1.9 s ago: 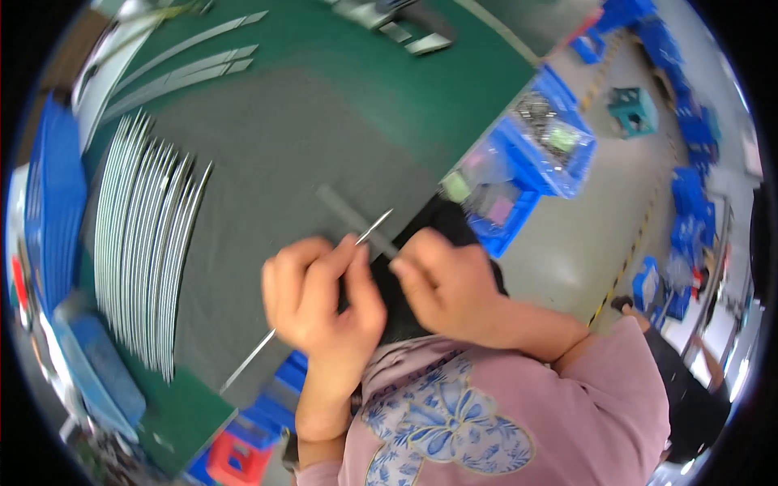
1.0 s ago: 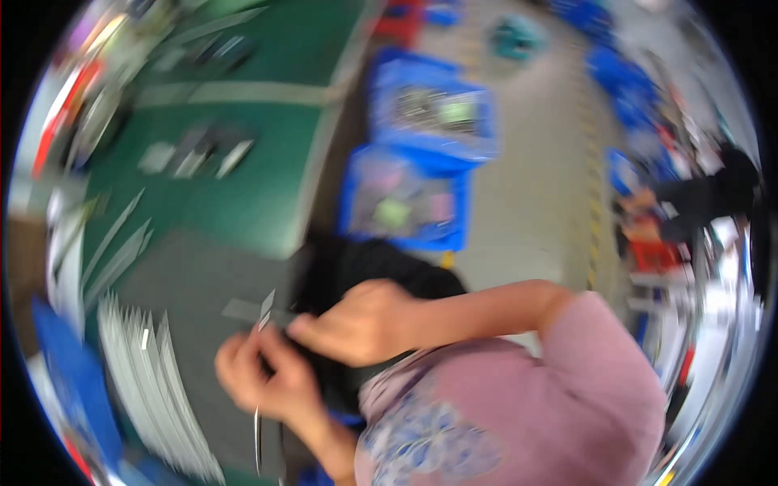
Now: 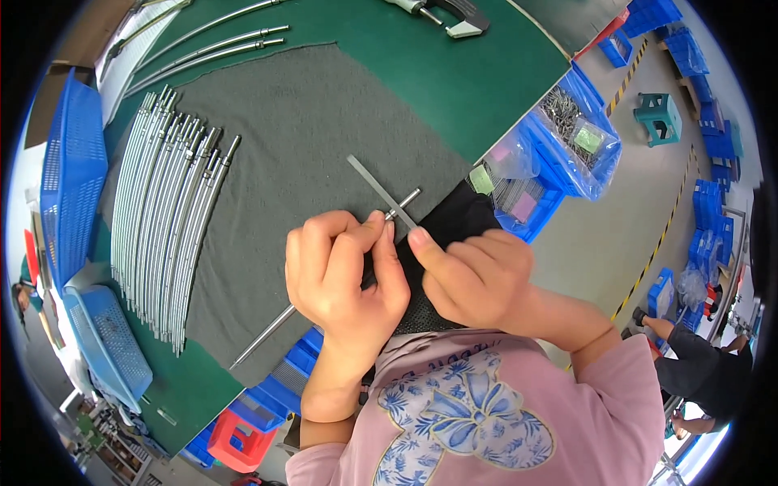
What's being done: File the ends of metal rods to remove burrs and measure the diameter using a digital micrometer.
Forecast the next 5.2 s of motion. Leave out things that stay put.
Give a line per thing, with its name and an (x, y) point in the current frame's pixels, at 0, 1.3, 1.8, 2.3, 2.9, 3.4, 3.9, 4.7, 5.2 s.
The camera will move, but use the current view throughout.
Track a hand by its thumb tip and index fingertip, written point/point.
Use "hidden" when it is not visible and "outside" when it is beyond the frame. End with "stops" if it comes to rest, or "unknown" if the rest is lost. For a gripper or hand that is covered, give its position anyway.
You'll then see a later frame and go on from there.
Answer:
flat metal file: (383, 193) (425, 252) (402, 87) (427, 185) (412, 221) (465, 206) (398, 209) (396, 208) (401, 216)
left hand: (381, 226)/(378, 230) (370, 237)/(366, 234) (376, 229)/(372, 224) (380, 239)/(380, 229) (375, 231)/(373, 220) stops
right hand: (448, 262)/(426, 240) (474, 283)/(459, 276) (439, 175)/(430, 137) (465, 243)/(458, 214) (459, 268)/(446, 245) (478, 249)/(468, 222) (453, 263)/(436, 239) (448, 265)/(425, 235) (455, 272)/(428, 241)

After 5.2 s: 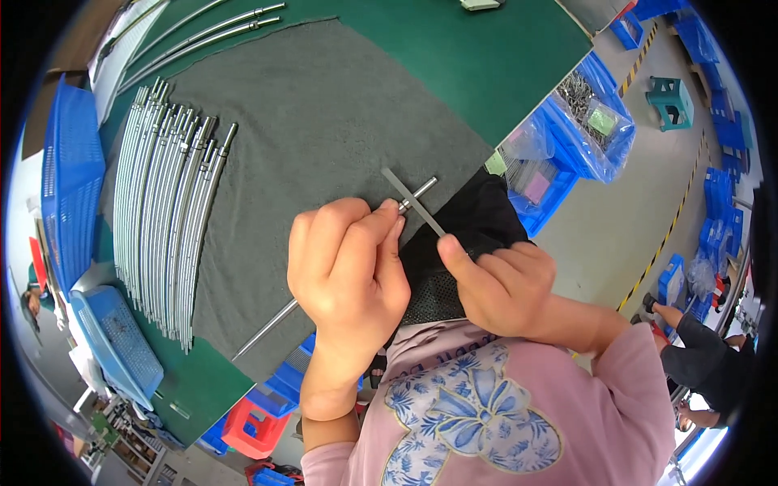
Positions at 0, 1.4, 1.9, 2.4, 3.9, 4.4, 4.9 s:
flat metal file: (415, 203) (430, 219) (418, 192) (457, 42) stops
steel rod with collar: (334, 269) (333, 270) (333, 267) (333, 267) (329, 281) stops
left hand: (387, 222)/(387, 213) (388, 218)/(385, 214) (382, 219)/(380, 214) (384, 217)/(382, 213) (398, 222)/(392, 216) (404, 216)/(395, 205) (400, 225)/(391, 216)
right hand: (471, 260)/(443, 229) (483, 263)/(462, 241) (479, 252)/(456, 228) (497, 144)/(486, 97) (453, 214)/(453, 200) (433, 192)/(441, 173) (446, 207)/(428, 160)

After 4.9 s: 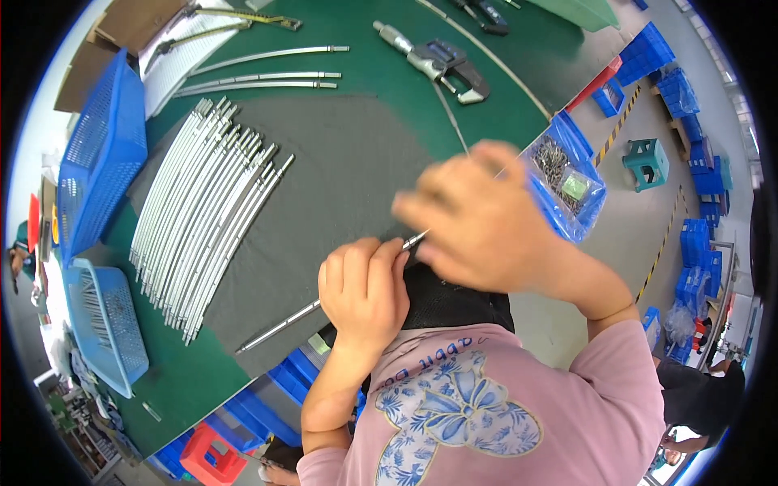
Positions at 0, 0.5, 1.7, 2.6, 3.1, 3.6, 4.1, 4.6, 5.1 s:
steel rod with collar: (337, 293) (315, 307) (134, 344) (194, 292) (196, 290) (206, 287) (216, 283) (213, 287) (219, 288)
digital micrometer: (440, 63) (440, 63) (412, 78) (356, 147) (353, 152) (352, 153) (360, 151) stops
left hand: (398, 253)/(393, 243) (340, 290)/(368, 268) (231, 276)/(258, 266) (279, 259)/(314, 263) (284, 262)/(321, 266) unknown
right hand: (434, 238)/(425, 201) (409, 274)/(417, 263) (412, 61)/(424, 69) (374, 46)/(315, 151) (378, 47)/(306, 163) (379, 46)/(305, 167) (365, 51)/(298, 190) (362, 67)/(298, 186) (361, 65)/(295, 194)

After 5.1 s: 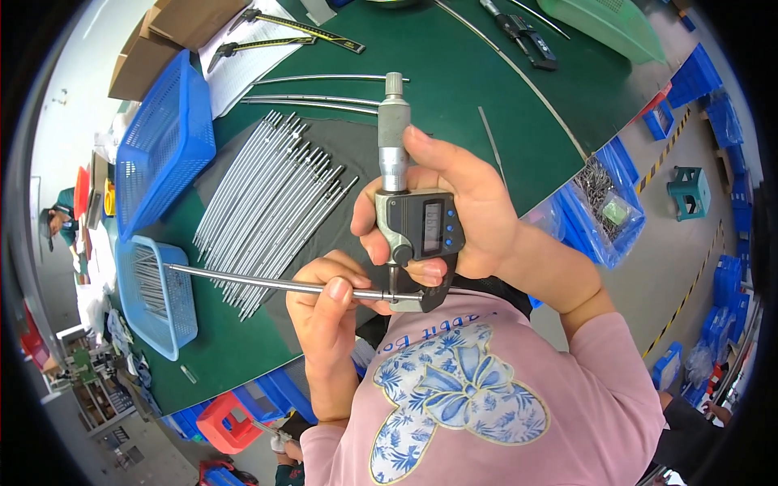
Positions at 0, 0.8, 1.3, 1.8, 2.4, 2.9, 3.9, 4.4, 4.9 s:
steel rod with collar: (292, 286) (296, 281) (113, 174) (160, 158) (155, 167) (155, 167) hidden hidden hidden
steel rod with collar: (331, 77) (331, 77) (331, 77) (331, 77) (334, 71) (289, 198) (308, 248) (313, 247) (318, 246)
digital micrometer: (411, 216) (419, 210) (494, 170) (530, 162) (547, 183) (492, 184) (469, 207) (471, 210) (464, 210)
left hand: (336, 281)/(358, 284) (337, 288)/(360, 287) (164, 127)/(172, 131) (169, 120)/(177, 127) (294, 84)/(297, 81) (273, 193)/(280, 185) (297, 249)/(301, 237) (302, 249)/(303, 237) (296, 248)/(297, 233)
right hand: (417, 120)/(359, 223) (424, 116)/(363, 225) (518, 109)/(456, 146) (557, 115)/(503, 128) (579, 152)/(526, 156) (528, 122)/(456, 163) (490, 126)/(415, 197) (497, 120)/(418, 205) (490, 123)/(412, 204)

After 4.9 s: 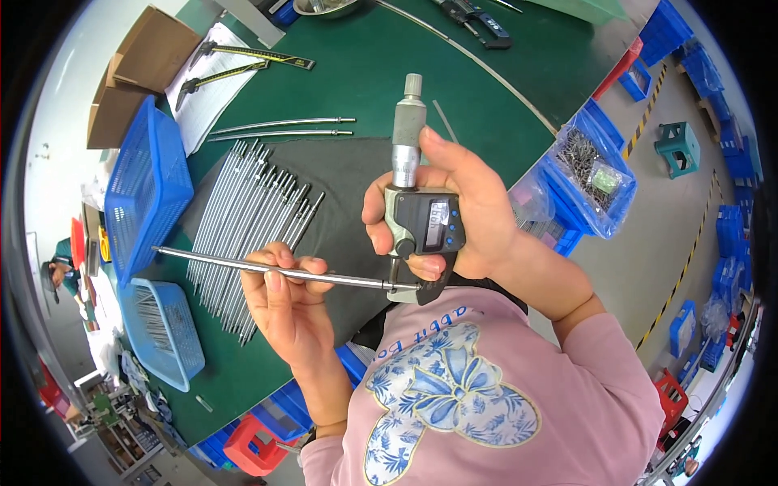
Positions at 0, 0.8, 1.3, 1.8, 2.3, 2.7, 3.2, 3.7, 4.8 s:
steel rod with collar: (282, 271) (284, 280) (282, 289) (287, 281) (279, 245) (325, 282) (328, 291) stops
digital micrometer: (418, 213) (419, 221) (420, 231) (419, 224) (467, 176) (460, 189) (445, 218) (442, 222) (435, 229)
left hand: (269, 273)/(269, 259) (266, 283)/(266, 268) (263, 290)/(262, 276) (264, 284)/(262, 271) (277, 260)/(289, 239) (332, 287)/(315, 263) (336, 296)/(318, 266) (339, 296)/(322, 267) (340, 305)/(314, 271)
right hand: (432, 119)/(367, 216) (430, 125)/(364, 227) (435, 132)/(362, 233) (431, 129)/(361, 231) (492, 107)/(418, 163) (468, 109)/(404, 187) (442, 133)/(391, 226) (440, 127)/(390, 237) (433, 142)/(384, 253)

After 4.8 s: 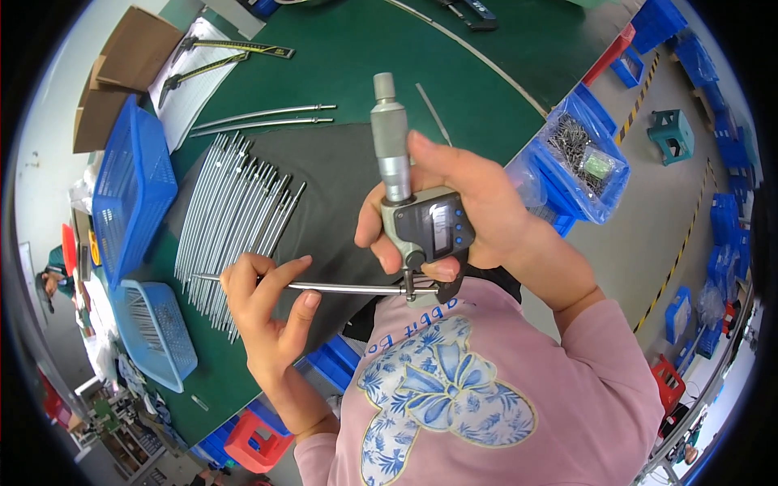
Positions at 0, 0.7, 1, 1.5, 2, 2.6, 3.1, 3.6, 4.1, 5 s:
steel rod with collar: (312, 287) (311, 288) (311, 288) (312, 287) (315, 280) (292, 275) (281, 276) (276, 291) (281, 289) (284, 286)
digital micrometer: (419, 216) (422, 220) (421, 219) (422, 216) (433, 210) (422, 202) (391, 213) (417, 193) (407, 206) (404, 210)
left hand: (326, 298)/(299, 264) (325, 298)/(298, 265) (324, 297)/(297, 265) (326, 298)/(299, 265) (332, 290)/(304, 261) (309, 278)/(287, 262) (340, 266)/(345, 231) (344, 293)/(348, 278) (350, 292)/(356, 274) (352, 289)/(358, 275)
right hand: (414, 124)/(367, 243) (411, 130)/(372, 238) (410, 129)/(371, 234) (421, 119)/(370, 232) (438, 134)/(389, 228) (395, 247)/(393, 227) (365, 246)/(359, 229) (427, 78)/(367, 196) (401, 107)/(354, 216) (403, 109)/(351, 225)

